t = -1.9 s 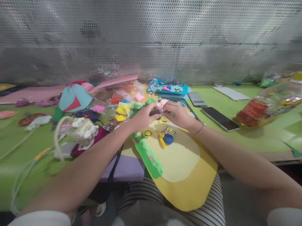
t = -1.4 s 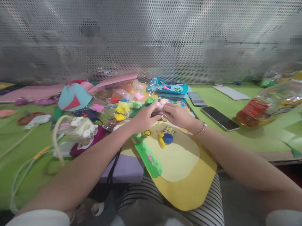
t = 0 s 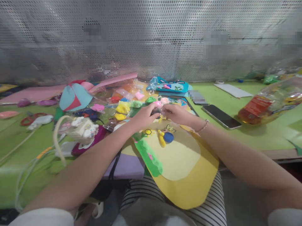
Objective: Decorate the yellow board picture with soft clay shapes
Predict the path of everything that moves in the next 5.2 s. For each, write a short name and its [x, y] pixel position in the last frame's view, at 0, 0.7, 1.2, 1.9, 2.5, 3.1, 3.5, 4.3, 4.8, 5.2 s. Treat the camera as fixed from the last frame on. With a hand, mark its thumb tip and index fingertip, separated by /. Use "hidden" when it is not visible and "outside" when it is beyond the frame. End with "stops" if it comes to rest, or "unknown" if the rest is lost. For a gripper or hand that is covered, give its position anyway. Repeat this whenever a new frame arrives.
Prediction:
yellow board picture: [174, 155] [174, 155] [174, 156] [180, 163] stops
left hand: [159, 115]/[160, 109] [138, 114]/[139, 108] [152, 119]/[154, 116] [152, 120]/[154, 117] [154, 119]/[156, 117] [161, 118]/[159, 117] [161, 116]/[157, 119] stops
right hand: [165, 113]/[166, 116] [163, 111]/[164, 111] [165, 110]/[162, 109] [163, 110]/[165, 111] [163, 108]/[160, 107] [162, 110]/[162, 107] [162, 114]/[165, 109] [163, 107]/[164, 108] [164, 107]/[167, 107] [166, 106]/[163, 106]

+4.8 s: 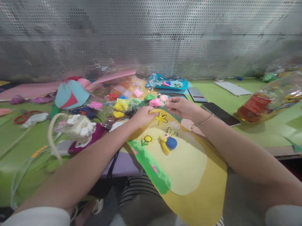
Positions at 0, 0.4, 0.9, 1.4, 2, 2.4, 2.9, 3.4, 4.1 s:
right hand: [163, 104]/[167, 104] [166, 103]/[163, 104] [164, 107]/[162, 102] [163, 105]/[162, 105] [165, 103]/[163, 104] [165, 105]/[167, 105] [164, 104]/[166, 104] [165, 104]/[161, 100] [164, 105]/[162, 101]

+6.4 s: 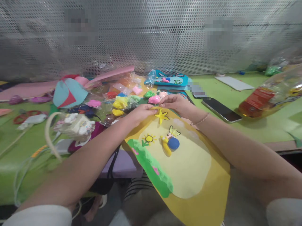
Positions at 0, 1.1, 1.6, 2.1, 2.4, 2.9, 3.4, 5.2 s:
right hand: [161, 107]/[161, 104] [161, 107]/[160, 103] [160, 110]/[160, 105] [159, 110]/[159, 106] [159, 110]/[159, 105] [159, 107]/[159, 104] [158, 108]/[156, 104] [166, 109]/[158, 111]

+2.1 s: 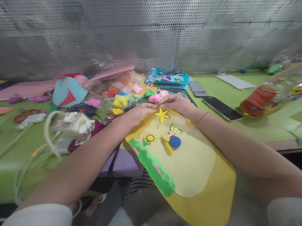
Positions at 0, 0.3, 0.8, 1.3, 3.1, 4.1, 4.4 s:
right hand: [159, 109]/[159, 104] [159, 108]/[159, 104] [160, 106]/[159, 103] [158, 106]/[157, 103] [166, 108]/[158, 110] [165, 110]/[157, 115] [164, 110]/[158, 116]

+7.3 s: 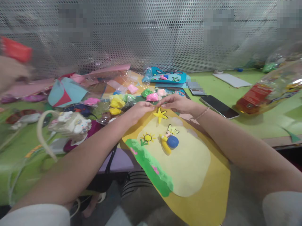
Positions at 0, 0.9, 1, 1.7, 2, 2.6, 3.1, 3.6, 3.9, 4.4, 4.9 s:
right hand: [160, 109]/[156, 108] [162, 110]/[160, 108] [162, 108]/[159, 108] [161, 109]/[159, 106] [161, 113]/[157, 108] [159, 113]/[157, 109] [157, 110]/[157, 109] [156, 110]/[154, 109] [156, 109]/[154, 109] [156, 110]/[153, 109] [154, 111]/[153, 109]

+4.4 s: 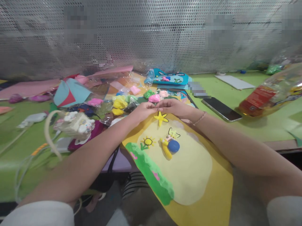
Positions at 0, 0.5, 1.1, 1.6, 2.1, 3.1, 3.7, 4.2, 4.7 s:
left hand: [160, 110]/[157, 111] [158, 113]/[158, 110] [155, 113]/[157, 109] [161, 113]/[158, 108] [164, 115]/[160, 110] [165, 115]/[160, 109] [162, 111]/[160, 108] [160, 114]/[159, 110] [159, 114]/[158, 110]

